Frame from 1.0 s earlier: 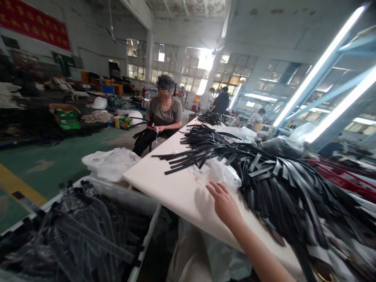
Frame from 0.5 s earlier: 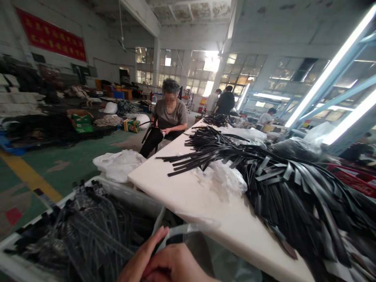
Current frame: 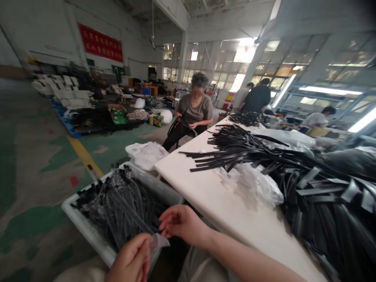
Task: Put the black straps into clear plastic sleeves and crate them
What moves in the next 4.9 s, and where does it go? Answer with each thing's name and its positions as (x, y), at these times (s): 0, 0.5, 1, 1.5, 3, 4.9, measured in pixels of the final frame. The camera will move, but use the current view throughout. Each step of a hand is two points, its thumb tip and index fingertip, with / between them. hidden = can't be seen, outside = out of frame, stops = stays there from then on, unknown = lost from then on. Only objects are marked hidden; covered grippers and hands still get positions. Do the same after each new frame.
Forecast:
clear plastic sleeve: (157, 242) (158, 243) (156, 238) (152, 238) (149, 246) hidden
black strap: (216, 166) (216, 166) (222, 163) (215, 173) (208, 192) hidden
left hand: (151, 238)/(153, 255) (164, 243)/(159, 247) (159, 233)/(151, 249) (157, 233)/(154, 238) (144, 239)/(148, 248) unknown
right hand: (161, 236)/(159, 225) (161, 234)/(166, 240) (197, 174)/(194, 168) (192, 186)/(191, 186) (181, 223)/(184, 228) unknown

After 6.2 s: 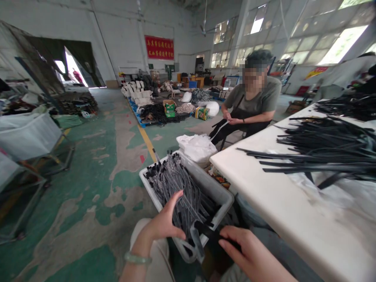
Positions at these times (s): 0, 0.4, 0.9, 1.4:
clear plastic sleeve: (197, 241) (202, 216) (212, 201) (214, 204)
black strap: (213, 236) (222, 226) (232, 213) (229, 214)
left hand: (190, 242)/(187, 195) (212, 213)/(205, 221) (217, 196)/(215, 202) (216, 200)/(215, 203)
right hand: (220, 241)/(223, 254) (232, 233)/(238, 247) (244, 225)/(248, 238) (230, 217)/(234, 226)

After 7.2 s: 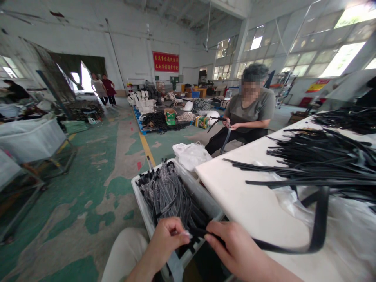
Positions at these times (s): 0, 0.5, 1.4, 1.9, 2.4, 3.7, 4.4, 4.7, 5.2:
clear plastic sleeve: (176, 260) (175, 253) (184, 236) (184, 238) (183, 239) (192, 245) (134, 227) (169, 217) hidden
black strap: (303, 251) (301, 251) (305, 254) (303, 254) (303, 254) (274, 242) (209, 219) (199, 200) (197, 224)
left hand: (193, 237)/(182, 242) (189, 228)/(188, 234) (188, 230)/(186, 220) (187, 230)/(187, 222) (187, 230)/(186, 223) (186, 240)/(193, 247) (181, 220)/(189, 211) (176, 205)/(183, 198) (179, 226)/(186, 211)
right hand: (207, 236)/(214, 248) (208, 233)/(214, 246) (209, 233)/(214, 245) (208, 232)/(213, 245) (208, 232)/(214, 245) (207, 248)/(207, 253) (224, 221)/(227, 228) (219, 205)/(221, 209) (217, 221)/(223, 232)

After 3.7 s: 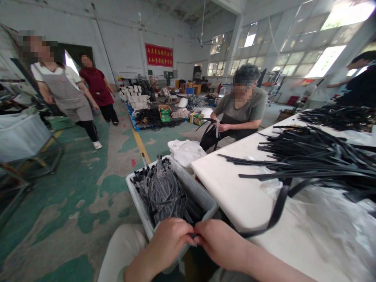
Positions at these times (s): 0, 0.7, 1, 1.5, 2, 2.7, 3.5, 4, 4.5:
clear plastic sleeve: (189, 237) (131, 224) (166, 212) hidden hidden hidden (162, 191) hidden hidden
black strap: (264, 229) (205, 212) (195, 195) (194, 217) (188, 215) (184, 203) (164, 196) hidden hidden
clear plastic sleeve: hidden hidden hidden hidden hidden hidden hidden (280, 188) (225, 202)
left hand: (183, 233)/(190, 239) (178, 214)/(185, 205) (173, 200)/(180, 193) (176, 220)/(183, 206) (181, 220)/(186, 205) (185, 203)/(196, 193) (121, 194)/(121, 188) unknown
right hand: (204, 239)/(203, 243) (219, 213)/(222, 219) (214, 198)/(216, 203) (213, 214)/(219, 223) (209, 222)/(205, 228) (190, 208)/(194, 216) (167, 212)/(165, 214) (292, 206)/(283, 202) (220, 216)/(218, 221)

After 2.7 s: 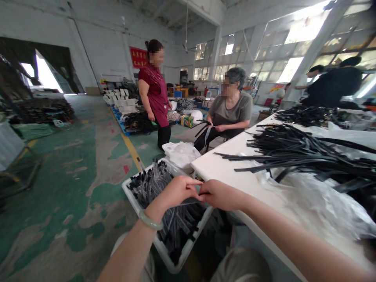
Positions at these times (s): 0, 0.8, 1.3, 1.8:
black strap: (196, 196) (173, 195) hidden hidden
clear plastic sleeve: hidden hidden (270, 175) (229, 192)
left hand: (197, 196)/(204, 186) (133, 196)/(130, 191) unknown
right hand: (202, 199)/(206, 206) (178, 208)/(176, 211) (281, 189)/(274, 187) (226, 205)/(225, 209)

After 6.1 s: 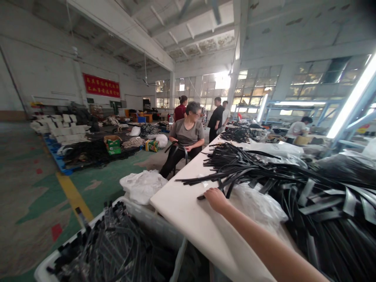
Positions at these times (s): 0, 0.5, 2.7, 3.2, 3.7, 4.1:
black strap: (223, 186) (225, 207) (217, 228) (201, 230) (174, 244) (157, 277)
right hand: (205, 198)/(206, 198) (190, 225)/(190, 229) outside outside outside/(179, 274) (172, 251)/(178, 260)

